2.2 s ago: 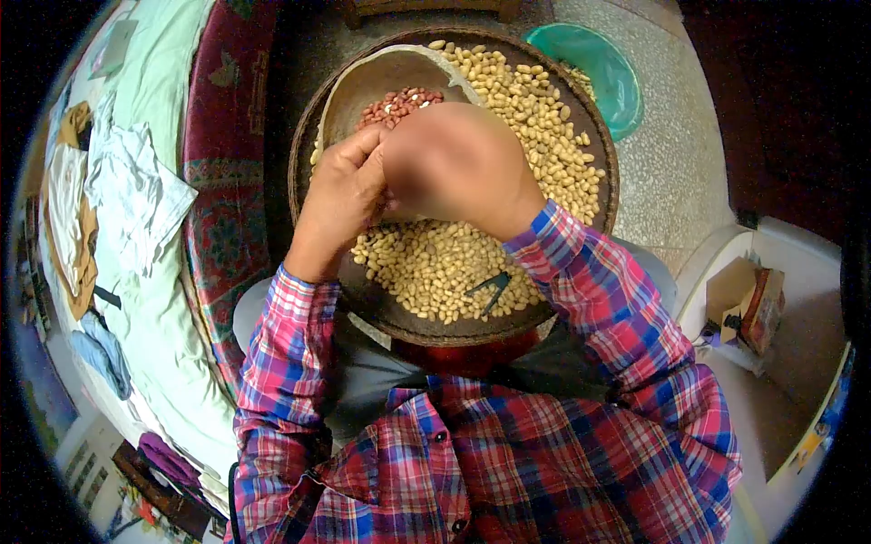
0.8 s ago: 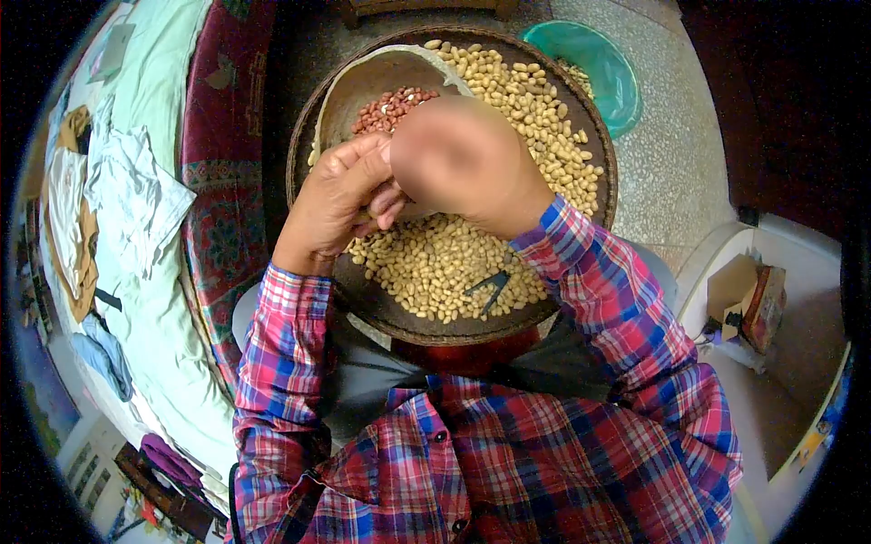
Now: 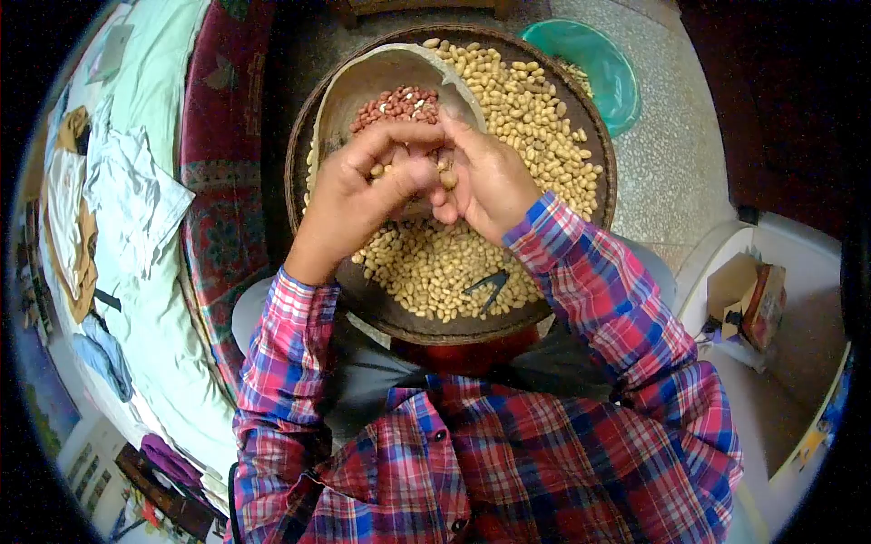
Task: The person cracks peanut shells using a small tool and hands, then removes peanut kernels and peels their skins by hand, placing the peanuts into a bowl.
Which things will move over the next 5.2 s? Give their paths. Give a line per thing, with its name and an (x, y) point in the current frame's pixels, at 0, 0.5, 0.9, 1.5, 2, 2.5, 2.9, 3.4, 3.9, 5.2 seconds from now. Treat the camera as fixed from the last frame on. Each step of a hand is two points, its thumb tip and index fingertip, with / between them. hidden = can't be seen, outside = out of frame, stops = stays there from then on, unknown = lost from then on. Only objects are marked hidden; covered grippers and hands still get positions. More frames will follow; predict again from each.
handful of unshelled peanuts: (380, 171) (381, 190) (380, 194) (387, 194) (391, 198) (403, 204) (405, 202) (394, 192) (387, 185) (389, 198)
handful of empty peanut shells: (446, 174) hidden hidden hidden hidden hidden hidden hidden (468, 170) (463, 136)
peanut pod: hidden (399, 172) (415, 132) (415, 136) (414, 135) (419, 135) (418, 139) (434, 117) hidden hidden
left hand: (424, 153)/(433, 135) (351, 105)/(418, 125) (395, 137)/(418, 146) (403, 135)/(411, 148) (406, 140)/(412, 158) (404, 139)/(414, 160) (398, 137)/(419, 155) (385, 126)/(411, 138) (363, 111)/(425, 139) (399, 137)/(420, 146)
right hand: (449, 103)/(413, 144) (411, 168)/(402, 169) (431, 124)/(426, 120) (424, 142)/(416, 130) (424, 139)/(419, 139) (426, 138)/(424, 138) (430, 135)/(422, 136) (445, 121)/(433, 115) (457, 112)/(435, 139) (424, 138)/(415, 137)

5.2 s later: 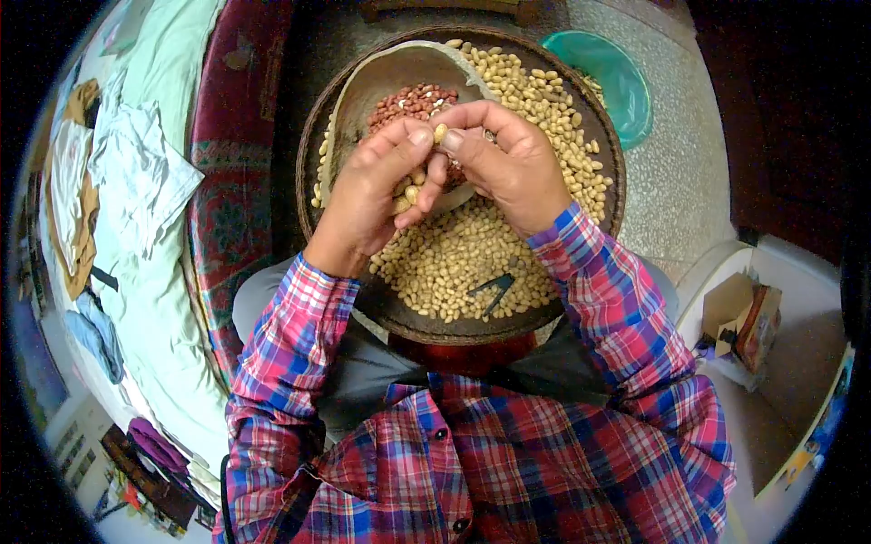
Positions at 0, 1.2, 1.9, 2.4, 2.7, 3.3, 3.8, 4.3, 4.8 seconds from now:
handful of empty peanut shells: (489, 136) (483, 142) (491, 167) (487, 176) (476, 171) (469, 161) (478, 156) (488, 150) (491, 147)
peanut pod: (440, 135) (449, 138) (481, 130) (475, 135) hidden hidden hidden hidden hidden
peanut pod: hidden hidden hidden hidden hidden (425, 156) (436, 134) (444, 136) (444, 134)
left hand: (425, 131)/(445, 142) (443, 138)/(443, 158) (436, 132)/(420, 136) (428, 124)/(442, 151) (419, 112)/(451, 140) (388, 105)/(442, 136) (422, 131)/(433, 139) (427, 137)/(439, 145) (435, 138)/(438, 151)
right hand: (450, 135)/(439, 133) (445, 137)/(447, 138) (485, 133)/(477, 127) (475, 139)/(459, 133) (477, 120)/(451, 144) (427, 163)/(423, 157) (447, 134)/(445, 121) (447, 145)/(447, 132) (453, 142)/(445, 134)

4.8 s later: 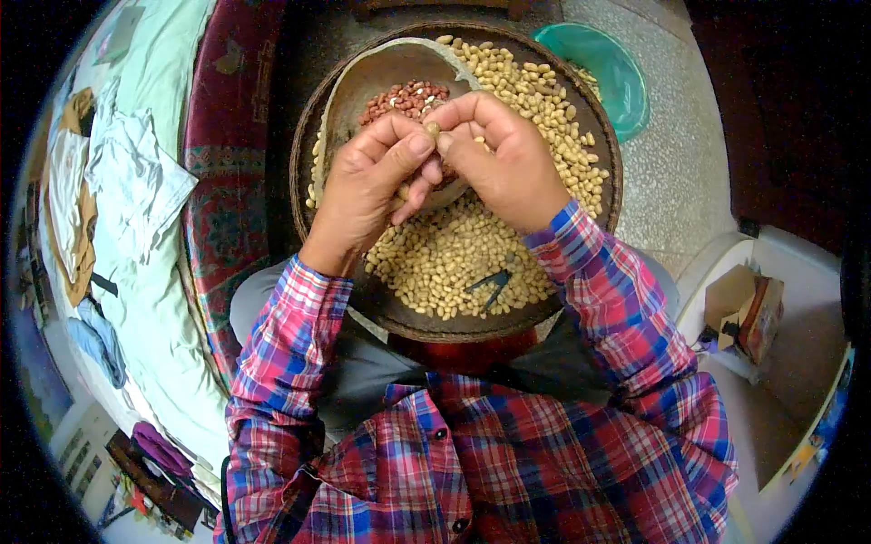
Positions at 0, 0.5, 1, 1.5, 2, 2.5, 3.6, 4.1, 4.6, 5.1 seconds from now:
handful of empty peanut shells: (480, 141) (474, 149) (472, 149) (471, 149) (469, 149) hidden hidden (480, 162) (519, 149) hidden
peanut pod: (433, 131) (432, 139) (438, 135) (439, 140) (434, 136) (440, 142) (428, 148) (459, 112) (487, 99) (427, 144)
left hand: (423, 135)/(427, 148) (424, 141)/(425, 153) (430, 135)/(433, 156) (429, 139)/(436, 158) (418, 132)/(425, 147) (429, 133)/(435, 152) (409, 135)/(428, 148) (425, 131)/(399, 149) (379, 99)/(392, 132) (407, 113)/(432, 143)
right hand: (442, 138)/(434, 130) (434, 146)/(437, 131) (427, 143)/(441, 141) (429, 143)/(442, 140) (432, 145)/(435, 132) (431, 144)/(441, 135) (434, 149)/(443, 132) (466, 124)/(459, 132) (503, 98)/(490, 97) (433, 144)/(426, 131)

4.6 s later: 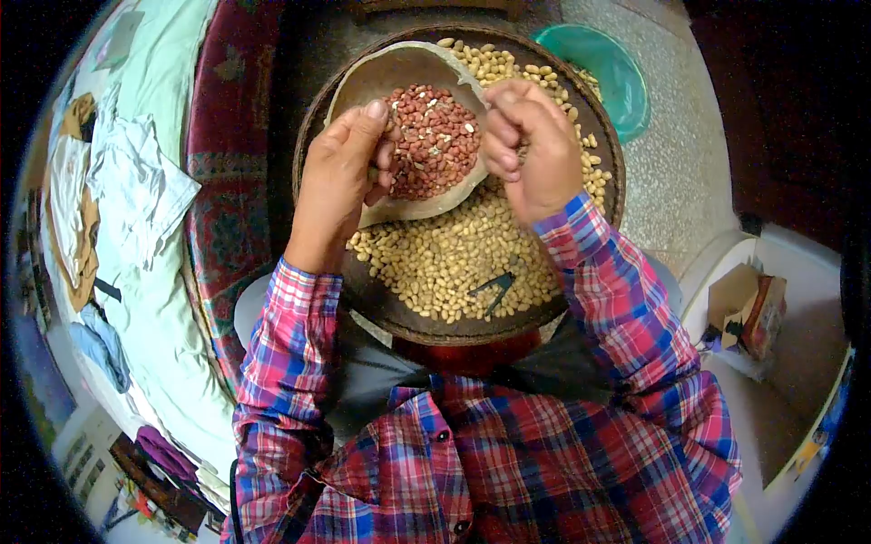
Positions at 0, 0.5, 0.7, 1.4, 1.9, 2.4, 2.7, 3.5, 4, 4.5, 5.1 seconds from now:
handful of empty peanut shells: (521, 151) hidden hidden hidden (486, 177) hidden hidden (474, 149) (469, 156) hidden hidden
peanut pod: (489, 102) (429, 147) (452, 125) hidden hidden hidden hidden hidden hidden hidden hidden
peanut pod: hidden hidden hidden hidden (451, 135) (428, 146) (432, 146) (427, 138) (436, 146) (438, 152) (444, 152)
left hand: (381, 103)/(395, 136) (409, 117)/(434, 147) (413, 111)/(433, 137) (446, 96)/(428, 94) (467, 184)/(464, 176) (418, 139)/(428, 162) (416, 133)/(439, 155) (410, 132)/(425, 149) (427, 140)/(433, 154) (427, 145)/(436, 164) (428, 151)/(434, 163)
right hand: (504, 101)/(492, 100) (436, 148)/(428, 134) (458, 134)/(454, 126) (534, 80)/(524, 74) (471, 125)/(453, 136) (436, 151)/(432, 151) (443, 141)/(430, 144) (435, 141)/(432, 132) (434, 149)/(442, 144) (425, 157)/(431, 152) (434, 165)/(433, 140)

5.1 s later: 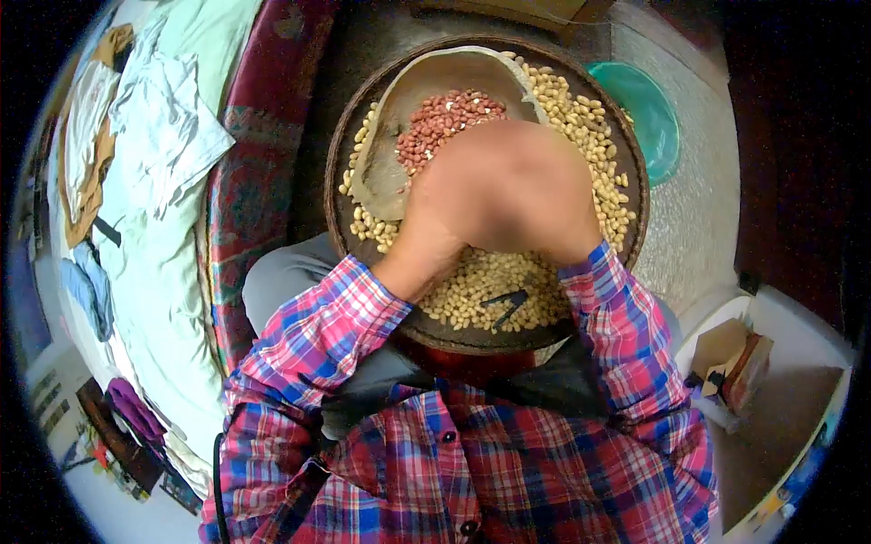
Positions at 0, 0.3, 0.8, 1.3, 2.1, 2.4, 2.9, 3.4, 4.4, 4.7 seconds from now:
handful of unshelled peanuts: hidden hidden hidden (472, 207) (455, 192) (448, 187) (445, 176) (450, 181) (462, 201) (463, 201)
peanut pod: (505, 166) (506, 166) (503, 155) (489, 154) hidden hidden hidden hidden hidden hidden
peanut pod: hidden hidden hidden hidden hidden hidden hidden (472, 165) (498, 156) (500, 163)
left hand: (490, 162)/(491, 175) (495, 161)/(499, 179) (488, 152)/(502, 178) (477, 140)/(505, 164) (494, 149)/(486, 134) (469, 132)/(492, 150) (449, 144)/(475, 137) (458, 152)/(485, 136) (480, 149)/(504, 161) (490, 154)/(499, 174)
right hand: (492, 176)/(496, 152) (491, 178)/(500, 161) (541, 151)/(526, 154) (497, 157)/(489, 149) (529, 145)/(514, 146) (536, 139)/(506, 159) (514, 151)/(495, 159) (496, 167)/(488, 152) (498, 164)/(499, 155) (499, 171)/(497, 161)

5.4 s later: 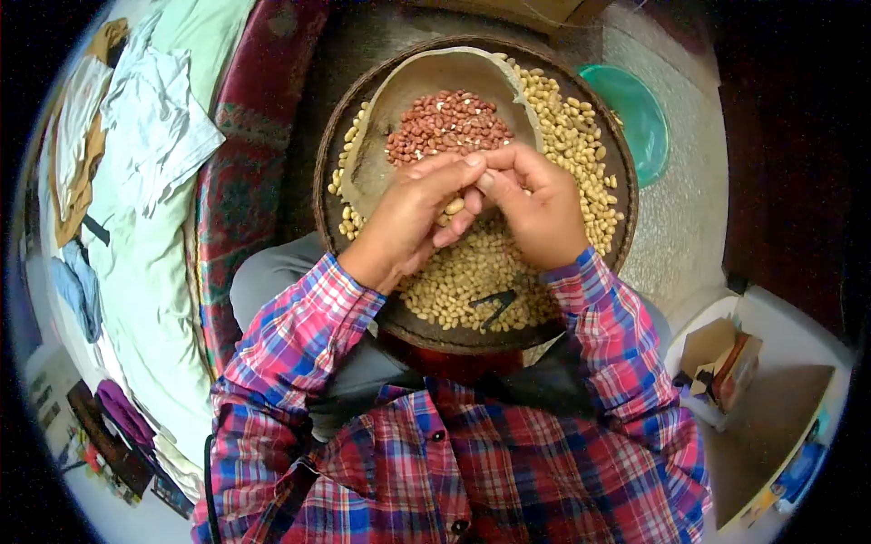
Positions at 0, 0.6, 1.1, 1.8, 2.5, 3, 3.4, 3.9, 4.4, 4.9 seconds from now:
handful of empty peanut shells: hidden (532, 188) (535, 187) (541, 184) (524, 172) (518, 180) (523, 176) (533, 182) (542, 188) (552, 194)
peanut pod: hidden hidden hidden hidden (488, 160) (485, 169) (489, 171) (495, 166) (458, 143) hidden
left hand: (471, 160)/(492, 171) (489, 169)/(488, 189) (478, 162)/(490, 189) (467, 155)/(438, 161) (475, 142)/(491, 159) (473, 161)/(490, 186) (480, 166)/(496, 191) (486, 166)/(503, 180) (455, 153)/(444, 134) (448, 143)/(435, 132)
right hand: (485, 177)/(474, 166) (495, 178)/(491, 166) (484, 172)/(486, 169) (544, 136)/(526, 152) (489, 168)/(487, 157) (488, 177)/(485, 170) (495, 174)/(492, 169) (510, 152)/(499, 152) (542, 140)/(529, 136) (548, 147)/(529, 147)

